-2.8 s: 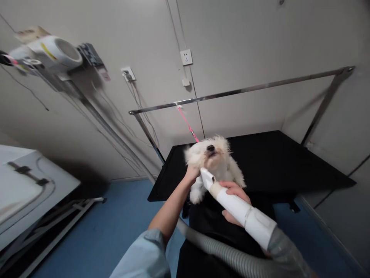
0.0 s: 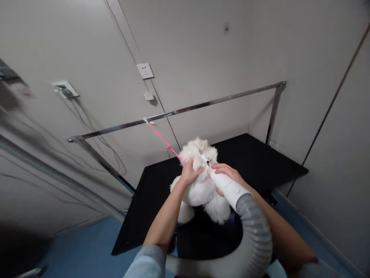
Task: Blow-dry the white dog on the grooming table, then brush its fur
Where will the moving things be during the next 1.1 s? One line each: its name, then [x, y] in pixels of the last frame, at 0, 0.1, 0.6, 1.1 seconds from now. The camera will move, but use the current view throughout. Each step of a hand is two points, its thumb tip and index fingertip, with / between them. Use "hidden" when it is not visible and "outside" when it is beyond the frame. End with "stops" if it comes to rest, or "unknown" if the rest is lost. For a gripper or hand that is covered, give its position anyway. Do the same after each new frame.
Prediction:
white dryer nozzle with gray hose: [225, 184] [226, 173] [227, 155] [226, 151]
fluffy white dog: [199, 183] [200, 183] [194, 190] [201, 187]
right hand: [215, 187]/[216, 172] [216, 181]/[218, 165] [221, 157]/[222, 150] [219, 155]/[221, 146]

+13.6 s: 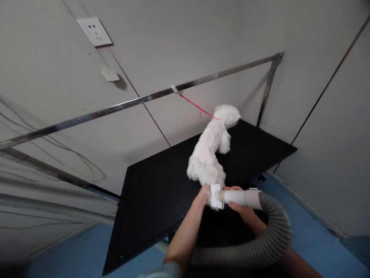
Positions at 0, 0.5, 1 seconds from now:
white dryer nozzle with gray hose: [236, 198] [237, 192] [241, 192]
left hand: [215, 179]/[215, 183] [211, 176]/[213, 178] [211, 174]/[213, 175]
right hand: [230, 204]/[232, 193] [234, 192]/[236, 187] [237, 191]/[239, 188]

